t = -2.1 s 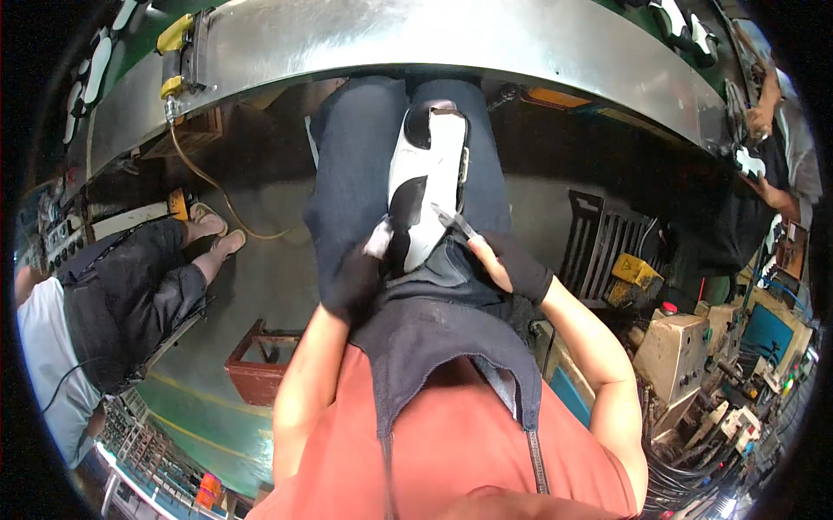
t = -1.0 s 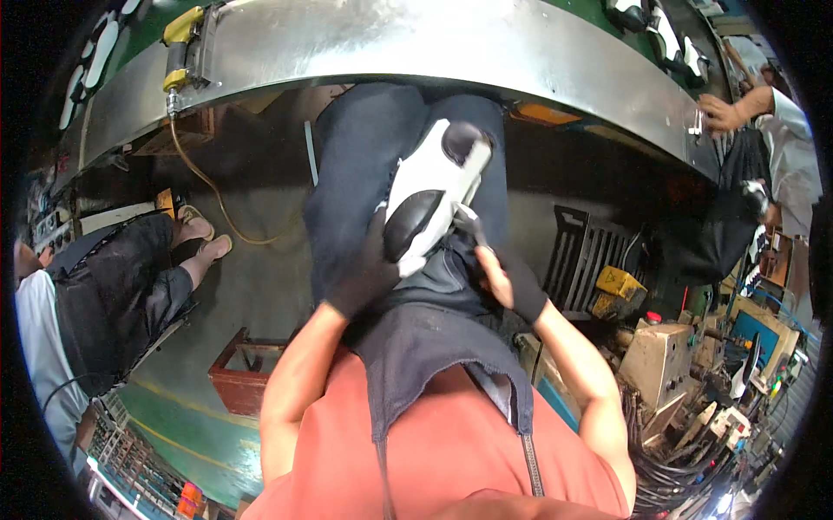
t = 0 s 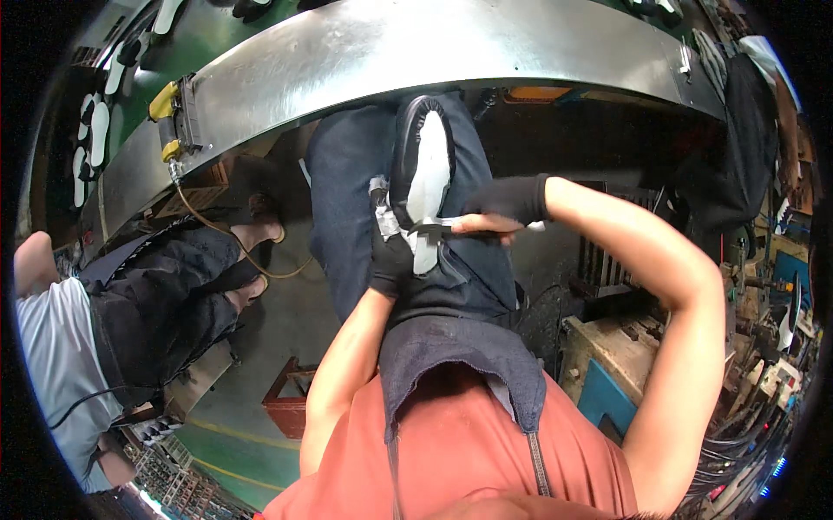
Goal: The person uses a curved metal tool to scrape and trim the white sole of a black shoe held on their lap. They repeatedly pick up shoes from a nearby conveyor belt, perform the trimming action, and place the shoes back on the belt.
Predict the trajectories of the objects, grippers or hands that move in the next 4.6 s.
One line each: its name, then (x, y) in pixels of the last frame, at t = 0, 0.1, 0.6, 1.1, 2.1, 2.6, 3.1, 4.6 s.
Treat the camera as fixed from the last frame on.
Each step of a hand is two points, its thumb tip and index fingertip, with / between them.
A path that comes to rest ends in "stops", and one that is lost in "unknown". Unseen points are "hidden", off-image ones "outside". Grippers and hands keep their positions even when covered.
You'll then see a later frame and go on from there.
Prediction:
curved metal pliers: (449, 227) (448, 228) (454, 218) (401, 275) (473, 189) (475, 187) (456, 232) hidden
black and white shoe: (422, 179) (426, 180) (417, 183) (429, 175) outside outside stops
black and white shoe: hidden hidden hidden hidden outside (412, 1) (398, 212) (406, 260)
left hand: (417, 218)/(387, 191) (416, 212)/(381, 185) (376, 184)/(403, 172) (447, 214)/(410, 167) outside (360, 31)/(345, 5) (401, 154)/(409, 151) (357, 234)/(383, 203)
right hand: (461, 232)/(489, 227) (463, 234)/(491, 233) (459, 217)/(466, 234) (444, 271)/(462, 246) (480, 190)/(466, 203) (485, 183)/(472, 179) (475, 245)/(453, 264) (438, 318)/(420, 295)

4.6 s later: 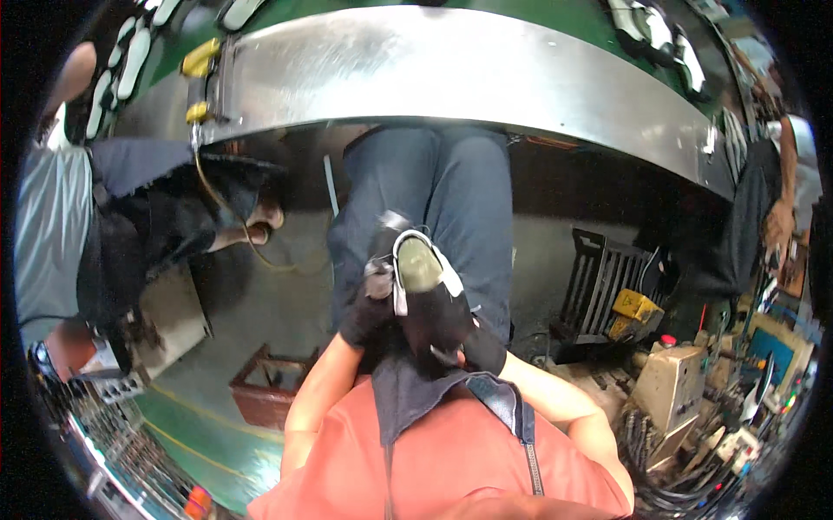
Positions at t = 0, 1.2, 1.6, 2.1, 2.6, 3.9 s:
curved metal pliers: hidden (447, 245) (436, 221) (446, 274) (462, 264) (500, 273)
black and white shoe: (427, 289) (433, 226) (429, 225) (438, 219) (439, 229) (453, 222)
left hand: (381, 252)/(411, 226) (424, 219)/(421, 197) (430, 217)/(413, 176) (404, 251)/(421, 244) (418, 267)/(428, 255) (443, 249)/(419, 204)
right hand: (437, 345)/(425, 320) (457, 257)/(452, 267) (460, 254)/(467, 250) (458, 288)/(474, 287) (470, 281)/(479, 278) (508, 292)/(508, 297)

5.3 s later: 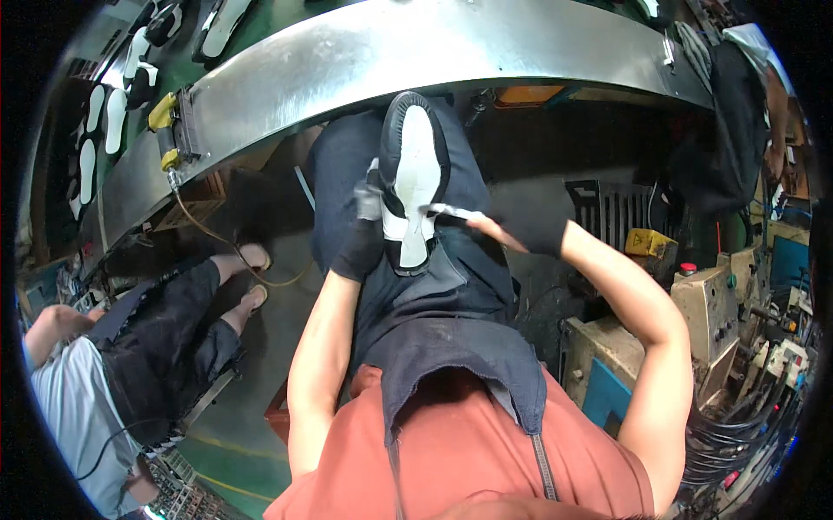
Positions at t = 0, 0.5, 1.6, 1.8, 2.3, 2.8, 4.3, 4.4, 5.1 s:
curved metal pliers: (458, 214) (444, 182) (451, 189) (488, 214) (434, 214) (454, 228) (490, 206) (479, 209) (453, 204)
black and white shoe: (414, 182) (437, 185) (437, 170) (448, 177) (434, 189) (437, 185) outside stops
black and white shoe: hidden hidden hidden hidden hidden hidden (328, 203) (371, 214) (410, 184)
left hand: (397, 210)/(387, 173) (445, 224)/(399, 167) (413, 172)/(415, 159) (432, 176)/(411, 157) (399, 199)/(398, 166) (440, 196)/(413, 161) (301, 185)/(282, 154) (353, 177)/(347, 156) (379, 129)/(422, 134)
right hand: (469, 225)/(484, 227) (468, 206)/(481, 201) (470, 204)/(488, 200) (500, 232)/(515, 230) (449, 247)/(460, 233) (480, 243)/(490, 239) (494, 209)/(479, 228) (488, 220)/(477, 247) (470, 201)/(445, 236)

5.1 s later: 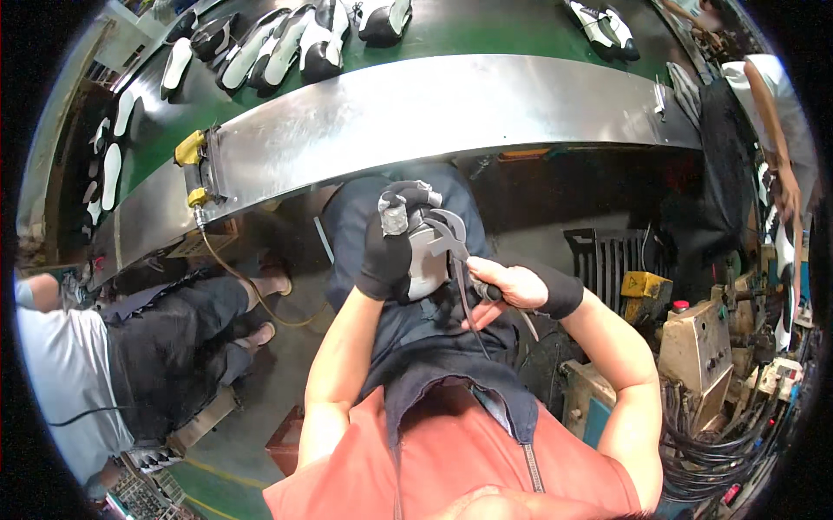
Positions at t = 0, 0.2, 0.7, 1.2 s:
curved metal pliers: (457, 263) (447, 268) (436, 257) (421, 280)
right hand: (472, 261)/(450, 290) (467, 265)/(435, 299) (441, 269)/(438, 288) (437, 265)/(411, 287)

